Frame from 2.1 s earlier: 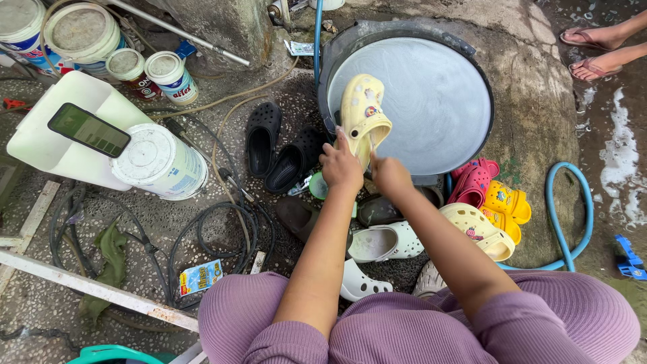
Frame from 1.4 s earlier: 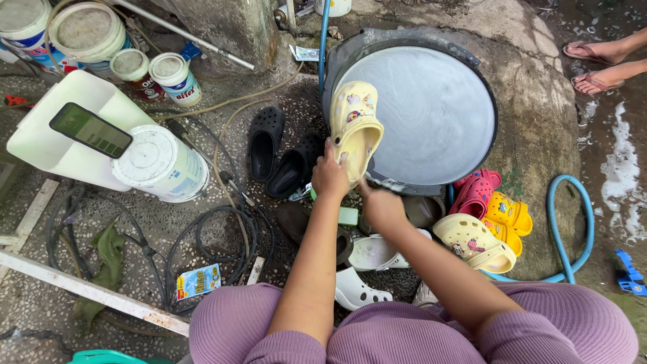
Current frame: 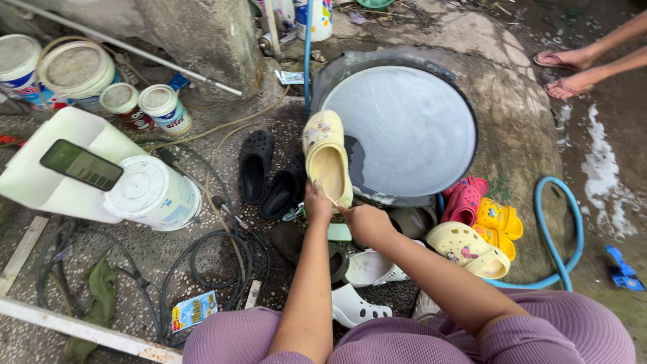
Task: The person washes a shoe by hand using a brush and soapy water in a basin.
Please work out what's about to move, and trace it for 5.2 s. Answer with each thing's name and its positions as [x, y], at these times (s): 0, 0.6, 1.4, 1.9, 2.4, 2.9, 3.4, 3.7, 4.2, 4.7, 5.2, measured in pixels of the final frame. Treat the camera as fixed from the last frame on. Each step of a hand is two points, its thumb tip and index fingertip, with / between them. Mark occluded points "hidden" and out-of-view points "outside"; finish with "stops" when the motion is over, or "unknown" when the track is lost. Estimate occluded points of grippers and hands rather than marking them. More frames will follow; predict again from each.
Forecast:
pale yellow clog with charms: [327, 156] [336, 155] [366, 158] [356, 161] [360, 164] [370, 176] [353, 184] stops
cream toothbrush: [333, 201] [349, 208] [346, 207] [348, 202] [359, 170] [358, 183] [357, 197] [357, 205] [363, 216] [350, 212] [356, 208]
left hand: [317, 179]/[313, 174] [322, 183]/[316, 172] [335, 179]/[333, 169] [334, 178]/[332, 173] [351, 189]/[344, 182] [331, 188]/[320, 183] [339, 167]/[313, 173] [340, 166]/[311, 175] [341, 166]/[308, 178] stops
right hand: [349, 216]/[346, 215] [361, 220]/[360, 219] [359, 225]/[354, 223] [363, 211]/[356, 207] [365, 182]/[366, 181] [358, 203]/[360, 197] [362, 217]/[357, 209] [373, 234]/[363, 209] [378, 240]/[369, 218] [368, 236]/[361, 212] [368, 233]/[359, 206]

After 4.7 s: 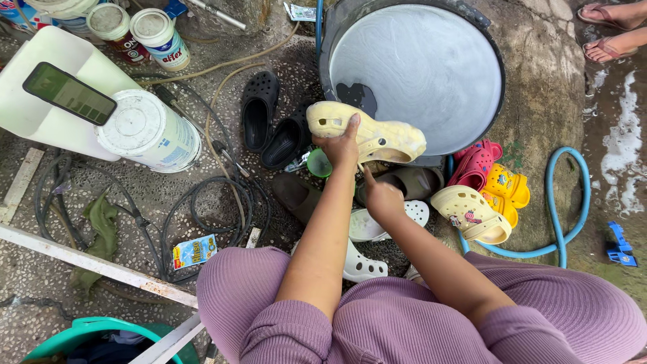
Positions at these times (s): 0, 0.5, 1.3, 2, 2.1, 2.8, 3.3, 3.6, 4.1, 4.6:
cream toothbrush: [361, 168] [368, 164] [368, 174] [357, 179] [363, 176] [362, 179] [370, 178] [373, 173] [370, 177] [364, 178]
right hand: [377, 194]/[372, 169] [378, 191]/[371, 162] [380, 198]/[379, 175] [363, 193]/[358, 199] [374, 193]/[374, 190] [372, 191]/[363, 188] [376, 188]/[362, 187] [380, 190]/[379, 191] [376, 192]/[376, 192] [365, 185]/[364, 188]

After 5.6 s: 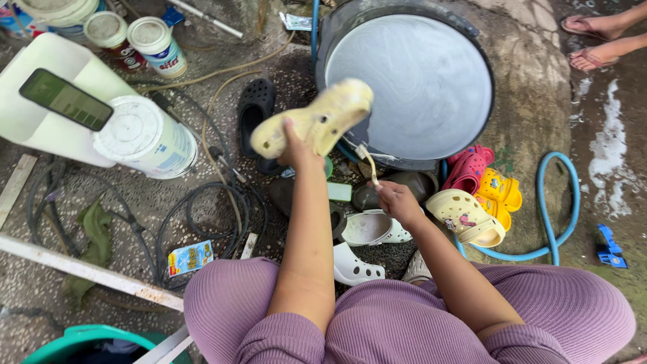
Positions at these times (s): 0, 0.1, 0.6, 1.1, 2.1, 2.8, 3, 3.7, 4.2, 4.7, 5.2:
pale yellow clog with charms: [313, 120] [294, 115] [285, 124] [304, 123] [374, 153] [372, 148] [372, 147] [363, 139] [370, 125] [354, 123] [343, 122]
cream toothbrush: [371, 168] [356, 179] [321, 183] [318, 190] [334, 162] stops
green and white scrub brush: [339, 191] [339, 191] [339, 191] [339, 191] [396, 133] [403, 130] [402, 131] [392, 131] [368, 135] [368, 144] [368, 155]
left hand: [285, 118]/[286, 150] [262, 115]/[272, 141] [253, 128]/[264, 131] [262, 126]/[292, 121] [352, 122]/[346, 124] [350, 139]/[352, 131] [362, 150]/[359, 136] [338, 139]/[354, 138] [344, 125]/[373, 120] [320, 126]/[355, 118] [303, 128]/[346, 114]
right hand: [379, 189]/[369, 187] [364, 192]/[362, 194] [340, 167]/[337, 171] [337, 210]/[335, 190] [391, 144]/[404, 128] [408, 133]/[401, 130] [408, 132]/[400, 129] [399, 141]/[398, 127] [355, 144]/[362, 117] [351, 151]/[362, 126] [351, 162]/[361, 136]

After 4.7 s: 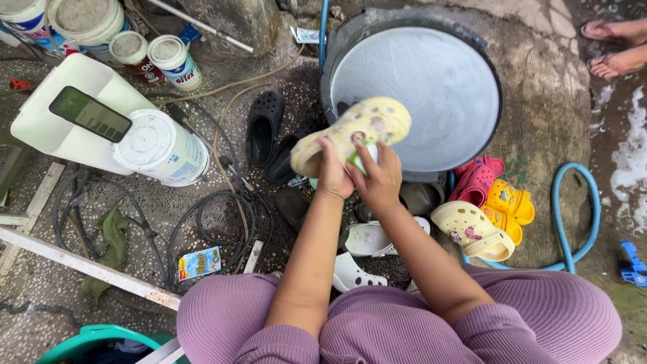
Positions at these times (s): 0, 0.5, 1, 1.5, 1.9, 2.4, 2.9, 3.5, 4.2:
pale yellow clog with charms: [353, 134] [342, 134] [373, 136] [341, 133] [373, 131] [352, 116] [288, 69] [303, 118] [303, 117]
green and white scrub brush: [364, 157] [364, 167] [341, 130] [351, 157] [333, 125] [383, 172] [326, 131] hidden hidden
left hand: [318, 138]/[355, 129] [302, 140]/[346, 125] [327, 142]/[366, 134] [299, 141]/[347, 127] [315, 144]/[357, 128] [282, 142]/[333, 113] [259, 83]/[273, 66] [276, 127]/[290, 114] [275, 126]/[290, 113]
right hand: [346, 164]/[356, 140] [346, 174]/[356, 149] [331, 143]/[338, 113] [335, 166]/[342, 141] [321, 141]/[326, 108] [384, 165]/[397, 144] [323, 141]/[331, 128] [312, 178]/[321, 160] [319, 178]/[322, 167]

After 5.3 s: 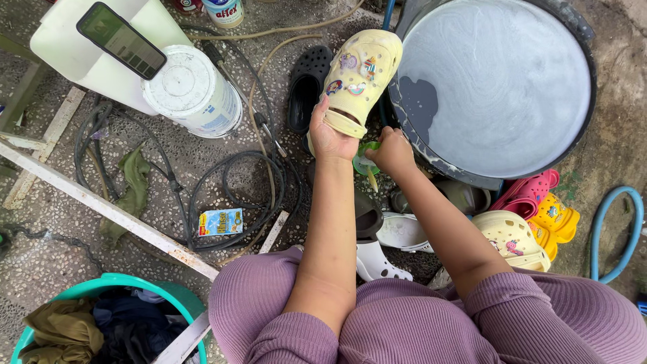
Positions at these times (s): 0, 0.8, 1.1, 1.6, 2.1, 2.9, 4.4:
pale yellow clog with charms: [357, 87] [374, 112] [434, 133] [424, 133] [409, 131] [424, 127] [403, 155]
green and white scrub brush: [370, 150] [395, 142] [391, 98] [417, 132] [435, 167] [425, 141] [489, 131]
left hand: [322, 97]/[337, 82] [333, 107]/[373, 95] [370, 119]/[412, 109] [374, 123]/[422, 119] [369, 121]/[418, 114] [378, 123]/[423, 119] [403, 149]/[408, 142]
right hand: [368, 155]/[383, 142] [383, 152]/[394, 120] [384, 116]/[383, 90] [405, 149]/[410, 126] [420, 177]/[428, 156] [411, 156]/[417, 136] [482, 137]/[500, 121]

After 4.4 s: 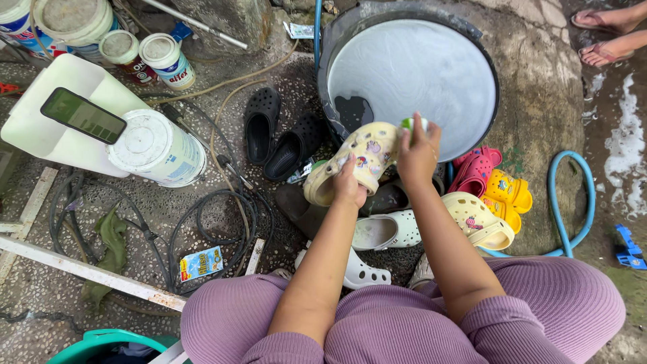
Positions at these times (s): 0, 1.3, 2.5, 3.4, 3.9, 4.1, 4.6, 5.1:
pale yellow clog with charms: [354, 163] [366, 165] [363, 161] [356, 168] [359, 164] [365, 159] [350, 146] [344, 173]
green and white scrub brush: [413, 125] [386, 119] [401, 146] [375, 118] [378, 115] [400, 111] [412, 115] [380, 120]
left hand: [352, 157]/[357, 151] [364, 151]/[374, 146] [366, 145]/[370, 142] [367, 145]/[370, 142] [368, 146]/[371, 146] [363, 143]/[368, 139] [361, 151]/[364, 139] [370, 175]/[372, 171]
right hand: [409, 132]/[420, 116] [381, 130]/[380, 111] [389, 154]/[394, 139] [367, 124]/[371, 113] [377, 109]/[381, 101] [391, 99]/[391, 96] [407, 104]/[407, 92] [372, 133]/[372, 114]

